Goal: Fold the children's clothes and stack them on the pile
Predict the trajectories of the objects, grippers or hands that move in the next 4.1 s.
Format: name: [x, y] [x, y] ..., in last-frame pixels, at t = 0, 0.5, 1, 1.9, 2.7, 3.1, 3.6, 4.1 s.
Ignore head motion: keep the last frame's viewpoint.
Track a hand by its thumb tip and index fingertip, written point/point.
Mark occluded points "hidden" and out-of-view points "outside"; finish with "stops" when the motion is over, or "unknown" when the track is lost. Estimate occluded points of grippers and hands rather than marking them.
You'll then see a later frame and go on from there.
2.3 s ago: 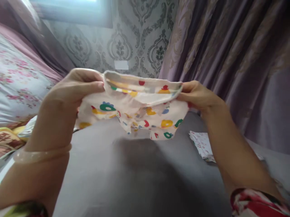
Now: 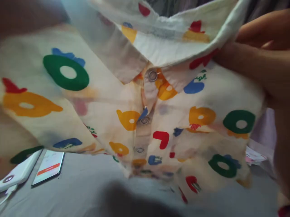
white child's shirt with colorful letters: hidden [146, 168] [144, 161] [137, 149] [137, 147] [138, 146] [137, 147] [137, 149]

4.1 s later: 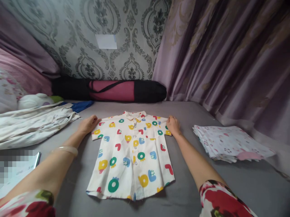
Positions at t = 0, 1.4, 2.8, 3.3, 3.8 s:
left hand: [100, 120]/[97, 121] [101, 125]/[99, 121] [103, 169]/[93, 180] [91, 171]/[82, 179] [102, 141]/[96, 140]
right hand: [170, 119]/[169, 119] [162, 123]/[162, 118] [166, 164]/[164, 156] [169, 167]/[165, 159] [148, 144]/[146, 135]

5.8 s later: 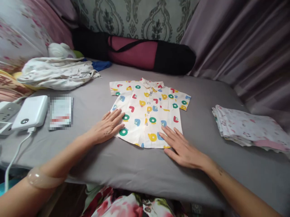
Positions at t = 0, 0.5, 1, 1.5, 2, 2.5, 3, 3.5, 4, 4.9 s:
left hand: [123, 125]/[124, 114] [143, 150]/[143, 141] [142, 137]/[141, 140] [131, 125]/[131, 114] [132, 106]/[133, 98] [131, 106]/[131, 98] [160, 83]/[157, 87] [164, 83]/[161, 86] [160, 86]/[161, 84] [168, 90]/[170, 91]
right hand: [166, 150]/[159, 134] [149, 149]/[145, 140] [154, 130]/[152, 133] [140, 153]/[134, 135] [158, 110]/[157, 102] [159, 108]/[161, 101] [160, 105]/[162, 100] [160, 105]/[162, 99] [160, 106]/[161, 100] [186, 104]/[190, 105]

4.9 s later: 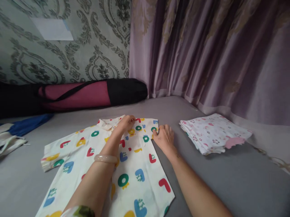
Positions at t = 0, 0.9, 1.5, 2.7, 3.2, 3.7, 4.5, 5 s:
white child's shirt with colorful letters: [109, 169] [110, 169] [108, 171] [106, 178] [108, 178] [109, 180] [105, 178] [100, 177]
left hand: [133, 122]/[136, 121] [144, 117]/[143, 123] [140, 122]/[138, 119] [116, 124]/[116, 124] [115, 130]/[119, 123] [117, 160]/[121, 154] outside/[154, 206] outside
right hand: [155, 130]/[159, 130] [150, 130]/[145, 121] [148, 152]/[153, 157] [153, 203]/[137, 187] [130, 190]/[128, 183] [128, 144]/[126, 141] [117, 129]/[121, 120] [121, 123]/[123, 117]

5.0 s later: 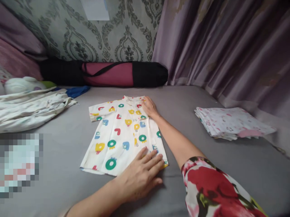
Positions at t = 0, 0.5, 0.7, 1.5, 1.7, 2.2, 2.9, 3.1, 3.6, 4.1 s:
left hand: [162, 182]/[168, 164] [144, 157]/[153, 150] [136, 145]/[141, 135] [133, 140]/[136, 132] [133, 140]/[136, 133] [137, 144]/[141, 140] [146, 152]/[144, 139] stops
right hand: [143, 101]/[144, 97] [145, 119]/[148, 110] [145, 128]/[149, 116] [146, 180]/[146, 158] [148, 140]/[149, 146] [138, 106]/[142, 102] [136, 108]/[140, 102] [135, 107]/[140, 101] [130, 107]/[131, 103] [137, 102]/[142, 97]

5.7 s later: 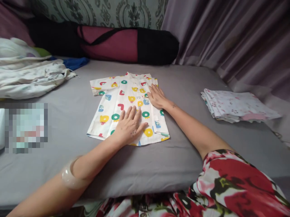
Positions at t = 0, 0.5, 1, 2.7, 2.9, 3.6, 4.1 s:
white child's shirt with colorful letters: [130, 108] [130, 109] [131, 109] [140, 111] stops
left hand: [146, 123]/[140, 111] [139, 118]/[137, 109] [99, 114]/[96, 115] [125, 125]/[130, 123] [124, 124]/[130, 123] [128, 126]/[130, 113] [130, 130]/[133, 115]
right hand: [147, 93]/[149, 87] [150, 129]/[147, 116] unknown

